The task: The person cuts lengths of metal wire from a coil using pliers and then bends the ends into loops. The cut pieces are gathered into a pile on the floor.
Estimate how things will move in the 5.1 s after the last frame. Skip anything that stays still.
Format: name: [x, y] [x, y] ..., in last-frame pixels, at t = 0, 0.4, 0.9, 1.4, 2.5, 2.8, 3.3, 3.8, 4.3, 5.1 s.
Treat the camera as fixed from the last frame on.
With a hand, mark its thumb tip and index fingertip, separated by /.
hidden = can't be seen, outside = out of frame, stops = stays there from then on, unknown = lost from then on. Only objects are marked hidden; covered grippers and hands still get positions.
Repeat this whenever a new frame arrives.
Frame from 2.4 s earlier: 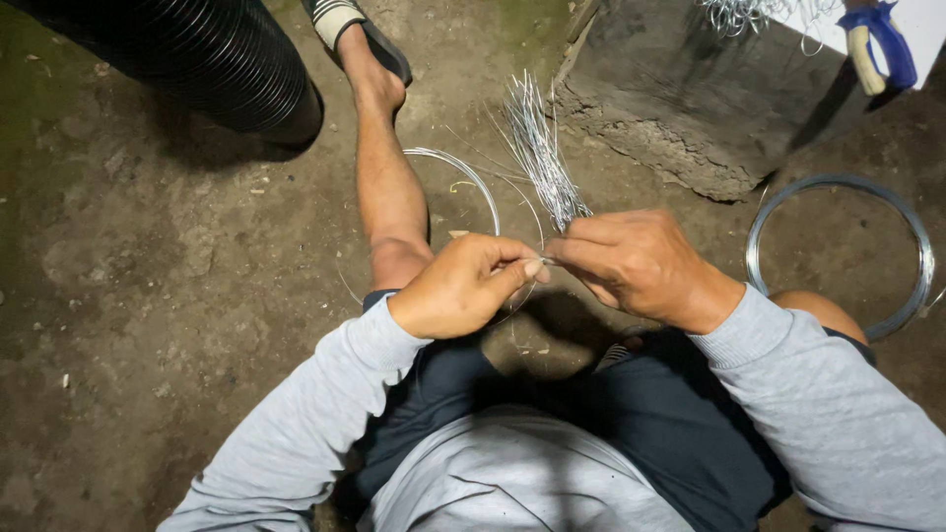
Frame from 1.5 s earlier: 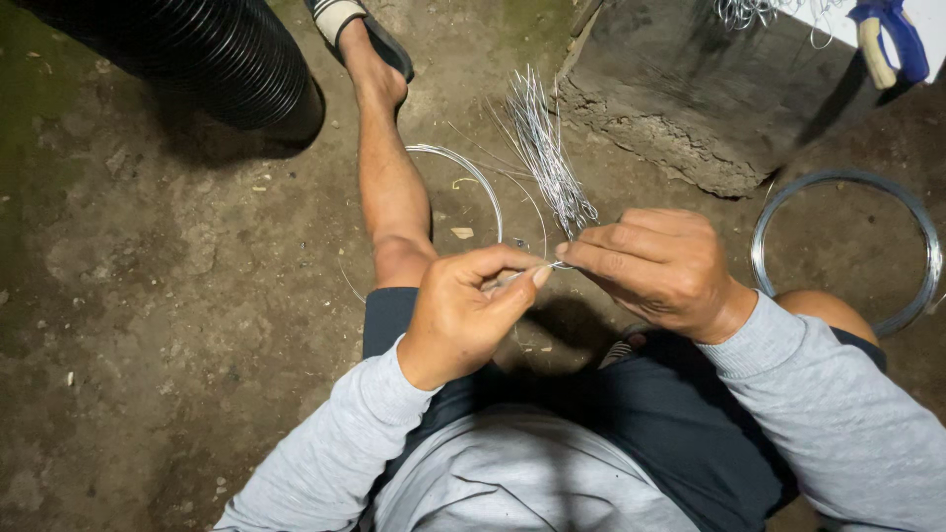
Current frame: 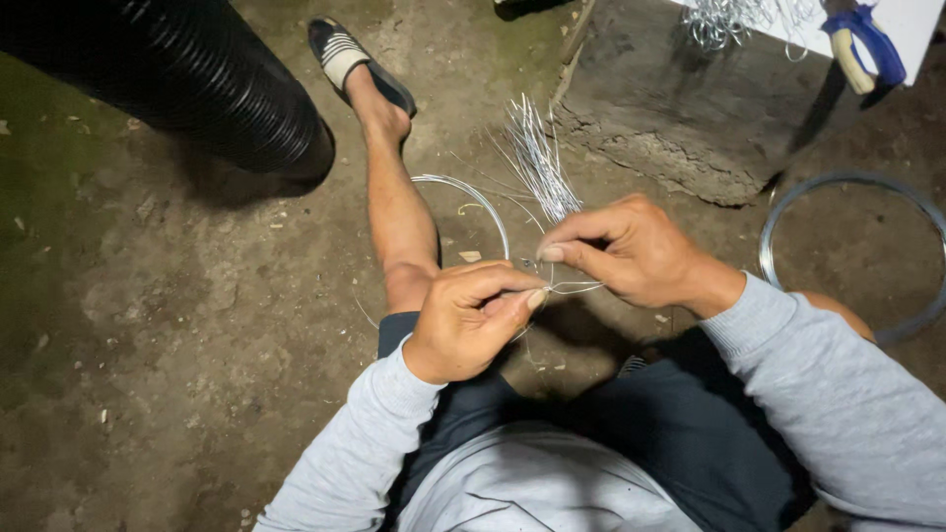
long thin wire with looped end: [551, 287] [529, 271] [551, 300] [528, 270] [540, 275] [554, 290] [528, 277] [513, 288] [507, 266] [493, 211]
left hand: [534, 302]/[539, 290] [515, 274]/[515, 263] [539, 313]/[540, 306] [514, 269]/[513, 261] [522, 280]/[525, 272] [537, 302]/[539, 295] [514, 282]/[515, 279] [499, 272]/[497, 272] [498, 268]/[499, 265] [404, 128]/[407, 147]
right hand: [558, 250]/[546, 248] [558, 313]/[540, 302] [561, 262]/[551, 258] [558, 311]/[543, 306] [566, 309]/[565, 312] [567, 268]/[567, 271] [536, 299]/[531, 316] [538, 316]/[535, 316] [514, 290]/[520, 292] [552, 275]/[539, 291]

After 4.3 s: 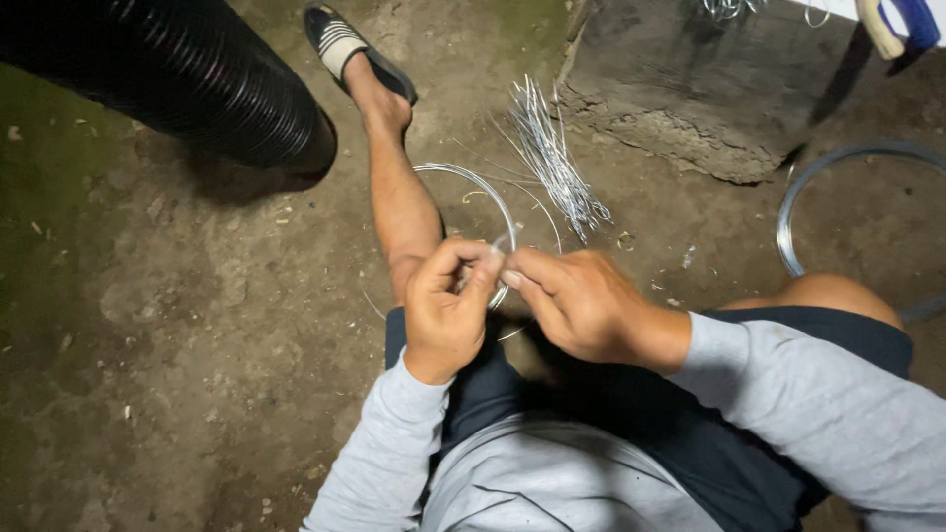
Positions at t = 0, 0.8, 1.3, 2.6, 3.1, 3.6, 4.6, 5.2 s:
long thin wire with looped end: [504, 257] [490, 199] [629, 212] [721, 213] [734, 232] [728, 292] [677, 347] [638, 320]
left hand: [495, 259]/[497, 256] [392, 118]/[398, 138] [426, 154]/[426, 158] [596, 187]/[595, 182] [589, 198]/[595, 198] [631, 147]/[624, 138] [672, 244]/[689, 223] [634, 254]/[664, 219]
right hand: [512, 281]/[519, 283] [553, 262]/[541, 279] [702, 245]/[695, 241] [842, 251]/[830, 240] [795, 254]/[784, 245] [752, 238]/[737, 240] [669, 262]/[661, 270] [644, 271]/[650, 290]

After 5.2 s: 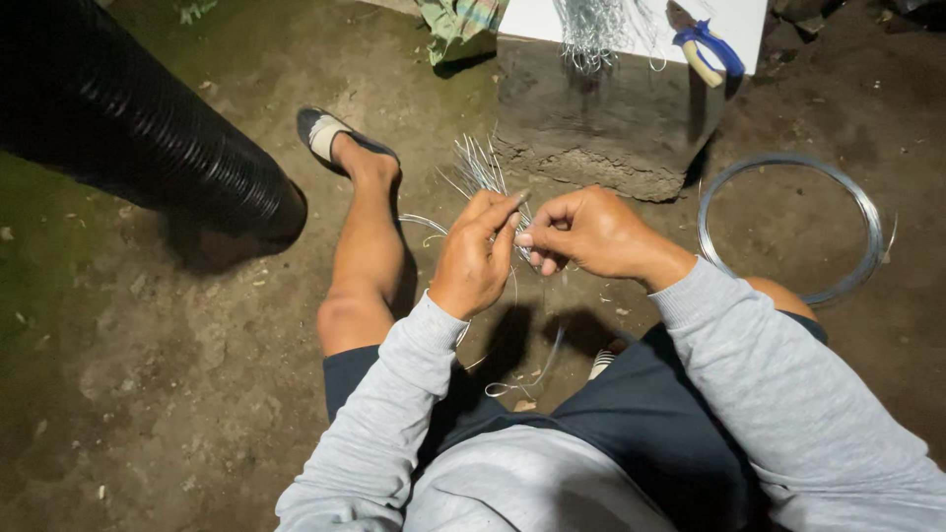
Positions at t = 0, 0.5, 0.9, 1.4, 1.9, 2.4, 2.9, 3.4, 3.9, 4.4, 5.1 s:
long thin wire with looped end: [525, 273] [493, 269] [514, 198] [509, 206] [504, 214] [502, 217] [498, 216] [491, 216] [515, 251] [487, 229] [497, 241]
left hand: [511, 221]/[525, 191] [504, 211]/[516, 220] [509, 209]/[500, 194] [498, 217]/[494, 199] [490, 225]/[488, 203] [486, 224]/[486, 207] [490, 226]/[491, 223] [489, 228]/[483, 216] [500, 262]/[502, 254] [472, 227]/[471, 219] [491, 254]/[490, 246]
right hand: [523, 235]/[533, 252] [526, 195]/[520, 200] [535, 179]/[536, 188] [555, 172]/[546, 176] [540, 197]/[536, 200] [540, 201]/[536, 205] [527, 224]/[524, 209] [511, 246]/[500, 229] [521, 237]/[514, 241] [503, 240]/[496, 243] [507, 242]/[508, 229]

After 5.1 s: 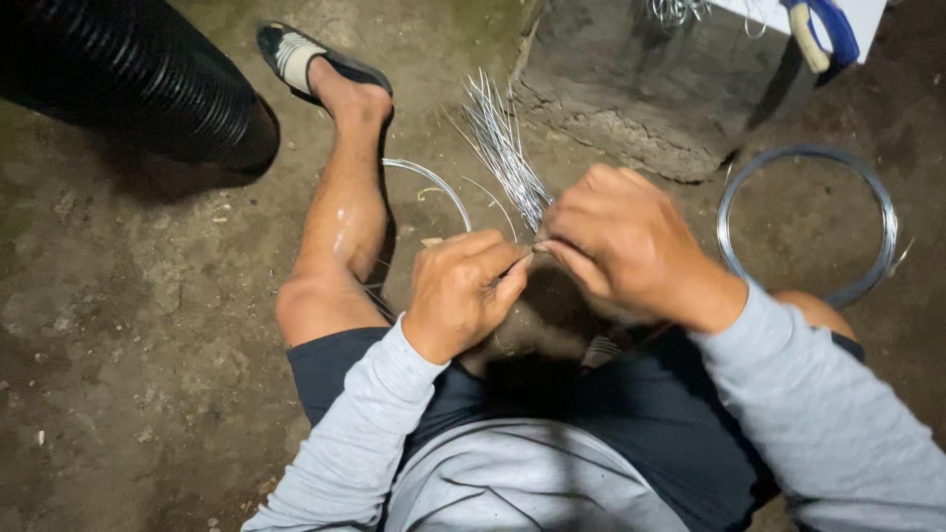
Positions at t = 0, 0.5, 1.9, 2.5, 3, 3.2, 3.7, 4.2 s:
long thin wire with looped end: [535, 250] [530, 253] [536, 276] [527, 276] [538, 280] stops
left hand: [526, 264]/[525, 254] [515, 262]/[517, 252] [528, 288]/[526, 277] [517, 285]/[520, 254] [523, 292]/[525, 287] [529, 288]/[534, 289] [530, 288]/[525, 268] [531, 285]/[525, 274]
right hand: [549, 253]/[552, 237] [542, 252]/[532, 257] [537, 262]/[532, 269] [553, 278]/[548, 266] [560, 290]/[551, 272] [564, 287]/[555, 271] [554, 278]/[552, 267] [554, 285]/[550, 271]

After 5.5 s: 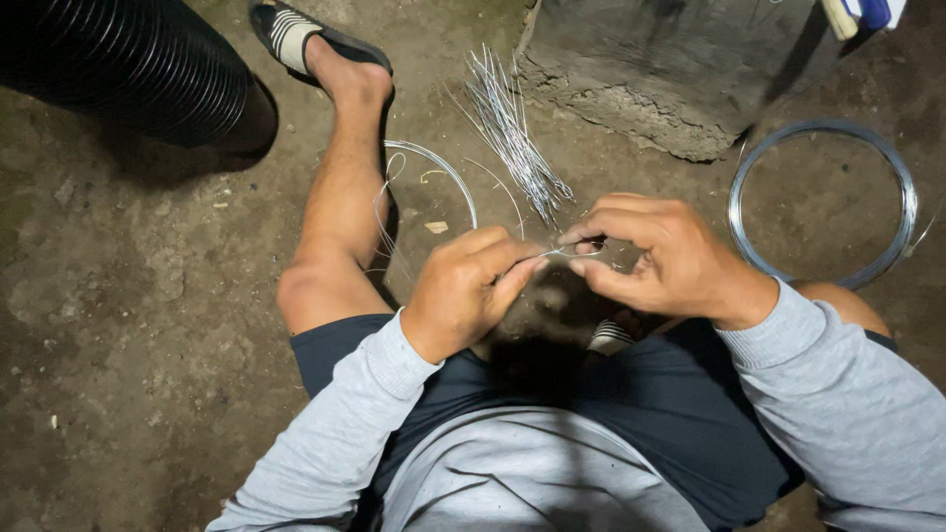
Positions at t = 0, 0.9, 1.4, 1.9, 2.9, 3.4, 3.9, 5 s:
pliers with blue and cream handles: [856, 15] [856, 15] [856, 15] [856, 15] outside hidden hidden [443, 317]
long thin wire with looped end: [551, 253] [556, 273] [556, 265] [536, 217] [487, 202] [447, 208] [433, 230] [457, 249]
left hand: [540, 268]/[538, 252] [533, 298]/[546, 279] [538, 279]/[541, 263] [544, 251]/[530, 235] [478, 290]/[483, 274] [426, 280]/[439, 270] [406, 275]/[416, 274] [429, 289]/[432, 297]
right hand: [581, 263]/[572, 239] [572, 270]/[575, 285] [579, 260]/[585, 274] [575, 222]/[572, 233] [804, 11]/outside [802, 13]/outside unknown

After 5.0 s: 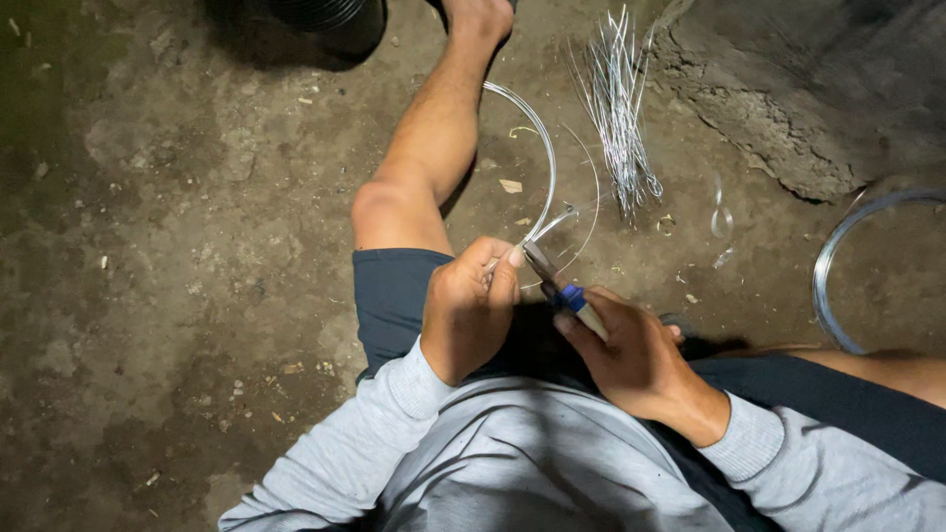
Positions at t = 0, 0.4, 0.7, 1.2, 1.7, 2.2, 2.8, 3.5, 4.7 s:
long thin wire with looped end: [559, 219] [563, 213] [562, 213] [568, 213] [588, 191] [656, 148] [643, 162] [622, 150] [580, 201]
left hand: [517, 252]/[516, 261] [521, 253]/[526, 265] [523, 251]/[532, 265] [527, 252]/[539, 265] [525, 252]/[535, 267] [521, 252]/[537, 262] [521, 276]/[521, 264] [523, 266]/[513, 280] [518, 266]/[536, 279]

